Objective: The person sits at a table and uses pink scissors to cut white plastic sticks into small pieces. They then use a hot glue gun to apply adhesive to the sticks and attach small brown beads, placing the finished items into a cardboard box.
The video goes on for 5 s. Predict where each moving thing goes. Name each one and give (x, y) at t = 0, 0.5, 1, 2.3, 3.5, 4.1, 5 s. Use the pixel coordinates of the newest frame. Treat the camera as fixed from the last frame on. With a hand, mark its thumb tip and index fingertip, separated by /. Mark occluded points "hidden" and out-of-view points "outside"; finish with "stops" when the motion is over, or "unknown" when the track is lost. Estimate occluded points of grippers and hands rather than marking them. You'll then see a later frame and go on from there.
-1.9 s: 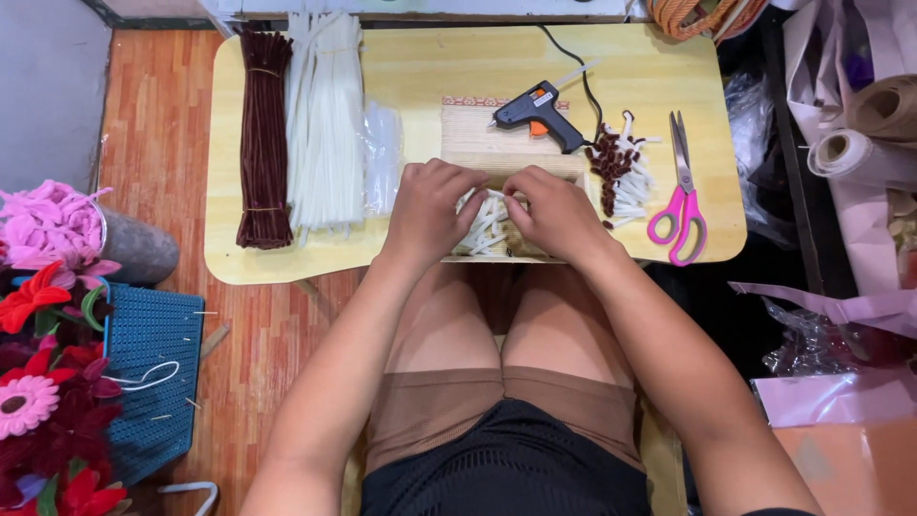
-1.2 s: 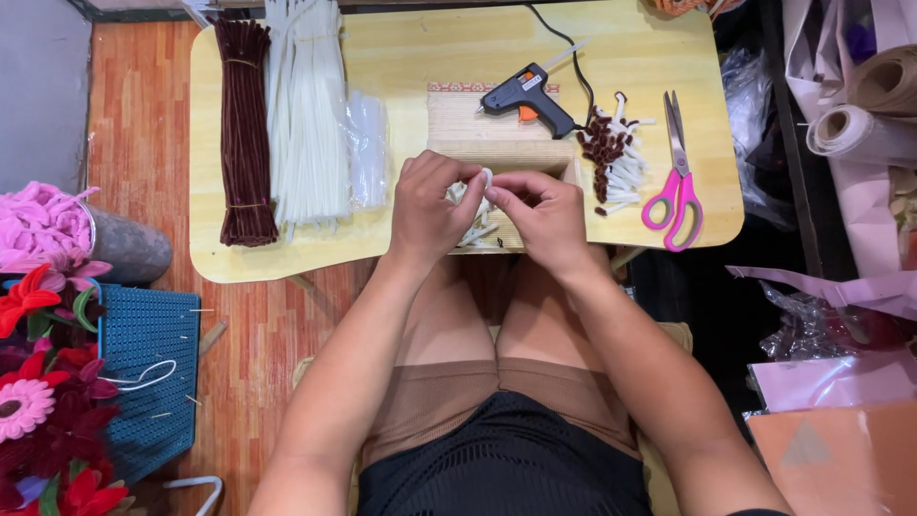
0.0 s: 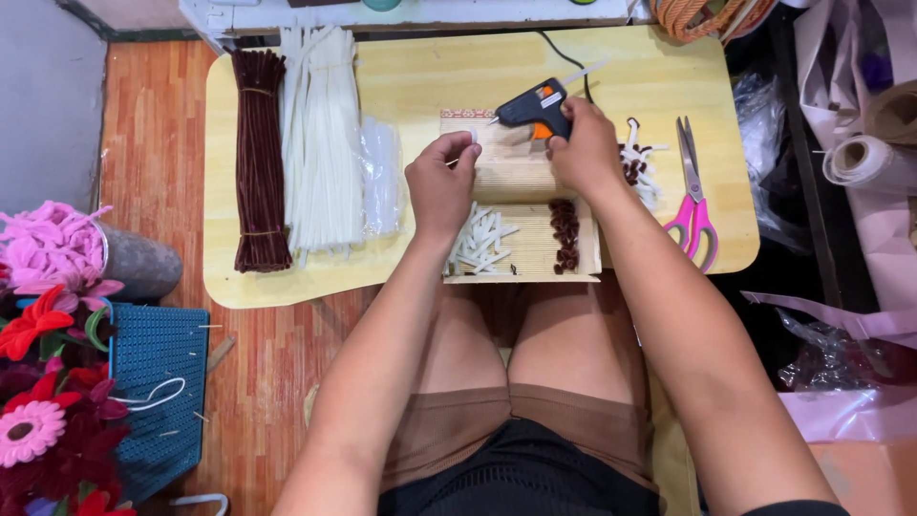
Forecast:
short white stick: (474, 139) (482, 141) (483, 143) (487, 144) (494, 146) (495, 148) (505, 153)
small brown bead: hidden hidden hidden hidden hidden (557, 219) (550, 180)
left hand: (476, 149)/(473, 138) (481, 151)/(482, 143) (482, 149)/(485, 145) (486, 153)/(488, 145) (489, 157)/(495, 151) (491, 159)/(497, 153) (502, 162)/(507, 151)
right hand: (550, 145)/(564, 109) (551, 142)/(559, 103) (549, 143)/(557, 104) (550, 147)/(559, 116) (573, 224)/(567, 212) (566, 222)/(560, 216) (552, 186)/(549, 172)

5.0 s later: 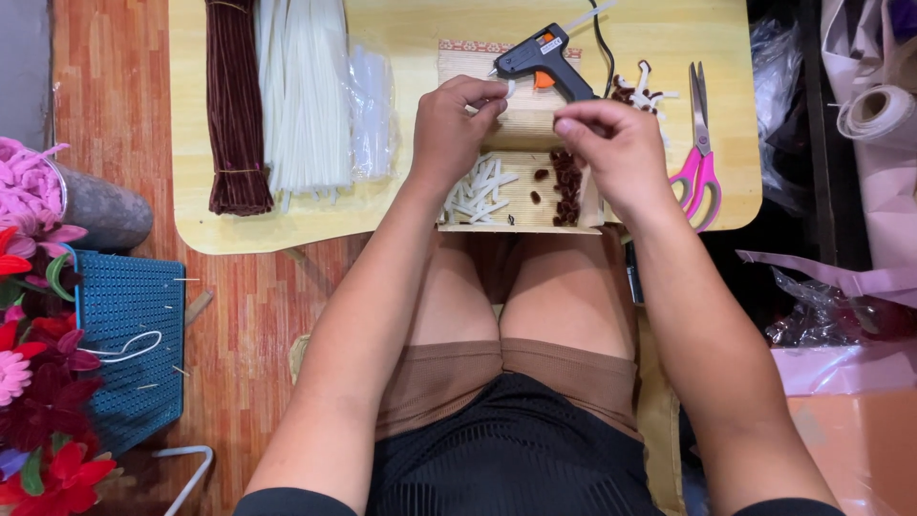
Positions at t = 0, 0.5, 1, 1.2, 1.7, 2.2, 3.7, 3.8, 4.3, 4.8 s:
short white stick: (507, 90) (513, 99) (514, 105) (515, 105) (517, 108) (513, 101) hidden hidden hidden hidden
small brown bead: (556, 120) (526, 100) (524, 100) (523, 101) (525, 105) (521, 94) hidden hidden hidden hidden
left hand: (504, 101)/(509, 89) (510, 109)/(515, 100) (511, 109)/(517, 102) (510, 111)/(519, 105) (515, 113)/(522, 107) (517, 111)/(516, 96) (509, 101)/(508, 93) (500, 95)/(499, 86) (462, 98)/(459, 99) (475, 141)/(485, 134)
right hand: (558, 127)/(555, 112) (531, 101)/(529, 92) (526, 101)/(527, 91) (525, 103)/(527, 94) (523, 105)/(532, 102) (554, 83)/(551, 88) (669, 135)/(670, 111) (680, 129)/(679, 105) (484, 175)/(481, 153) (488, 150)/(483, 147)

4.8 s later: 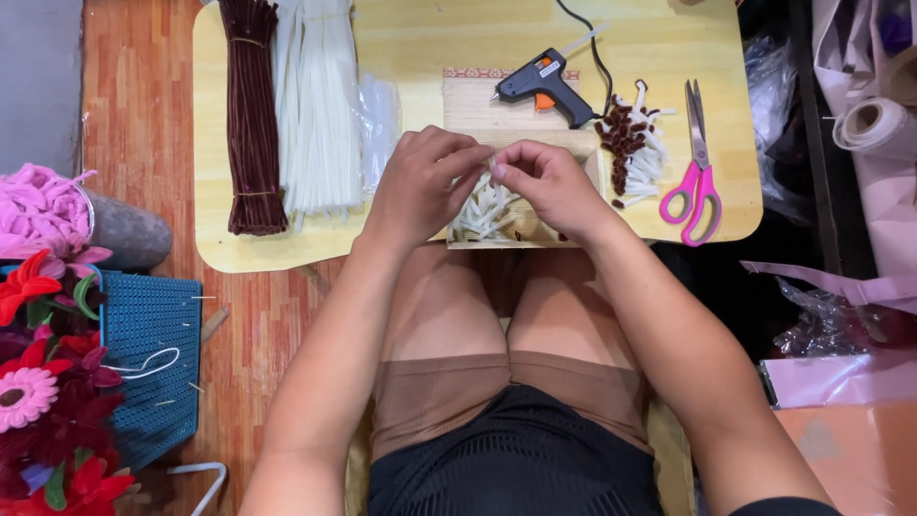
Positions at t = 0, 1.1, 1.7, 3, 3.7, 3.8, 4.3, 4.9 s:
black hot glue gun: (542, 82) (542, 82) (570, 47) (561, 75) (561, 75) (559, 75) (544, 82) (551, 82)
short white stick: (491, 168) (490, 110) (488, 91) (493, 104) stops
left hand: (481, 163)/(490, 156) (492, 119)/(487, 107) (484, 101)/(486, 100) (485, 111)/(491, 107) stops
right hand: (493, 170)/(489, 168) (551, 89)/(558, 80) (570, 88)/(587, 67) (547, 100)/(575, 75) (552, 99)/(577, 73) (554, 99)/(577, 78) (544, 103)/(570, 65) (555, 199)/(553, 201)

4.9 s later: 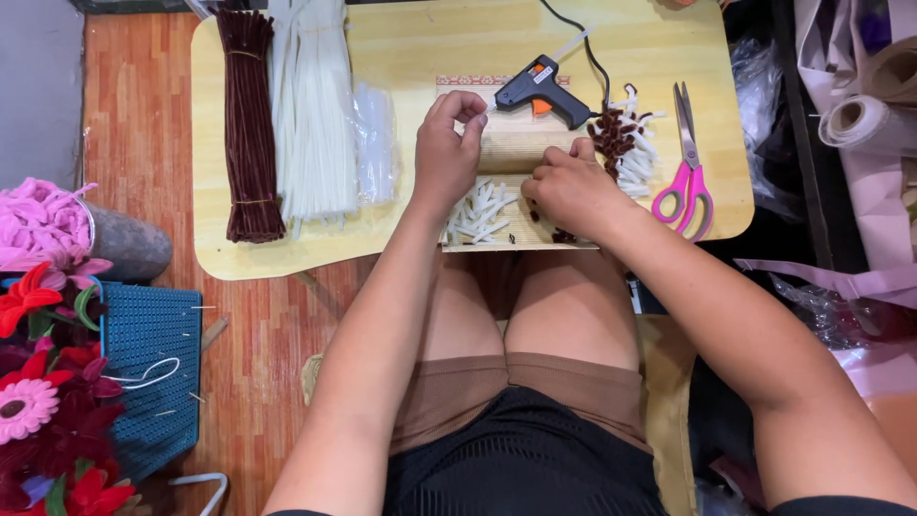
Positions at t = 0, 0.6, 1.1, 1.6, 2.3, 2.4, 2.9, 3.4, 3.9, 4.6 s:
short white stick: (487, 110) (496, 108) (496, 112) (499, 114) (500, 119) (500, 115) (494, 113) (505, 114) (565, 114) (647, 115)
small brown bead: hidden (517, 113) (505, 117) (505, 116) (506, 119) (505, 112) (502, 99) (514, 104) (574, 103) (655, 100)
left hand: (479, 119)/(484, 113) (484, 118)/(495, 110) (484, 117)/(495, 114) (488, 119)/(499, 115) (490, 122)/(503, 118) (491, 119)/(499, 116) (490, 116)/(458, 101) (494, 113)/(470, 111) (549, 174)/(526, 153) (525, 126)/(506, 143)
right hand: (546, 199)/(544, 202) (521, 118)/(522, 108) (508, 121)/(511, 110) (506, 119)/(511, 109) (504, 122)/(511, 115) (507, 112)/(515, 112) (491, 120)/(497, 106) (501, 115)/(507, 106) (559, 102)/(559, 89) (660, 108)/(659, 107)

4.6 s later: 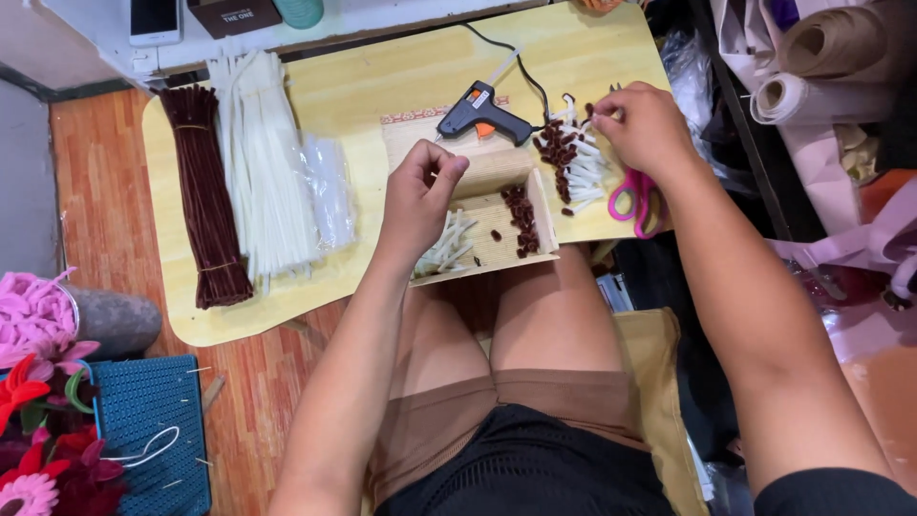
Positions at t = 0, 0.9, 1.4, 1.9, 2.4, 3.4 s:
short white stick: (585, 123) (584, 122) (595, 121) (584, 110) (550, 135) (468, 124)
small brown bead: (589, 109) (588, 109) (604, 108) (591, 94) (547, 124) (455, 108)
left hand: (461, 159)/(446, 177) (433, 166)/(432, 162) (445, 165)/(445, 164) (549, 159)/(530, 120) (557, 139)/(545, 122) (473, 129)/(456, 114)
right hand: (594, 116)/(594, 115) (587, 129)/(599, 125) (595, 128)/(614, 119) (579, 116)/(603, 96) (559, 136)/(568, 117) (738, 50)/(745, 74)

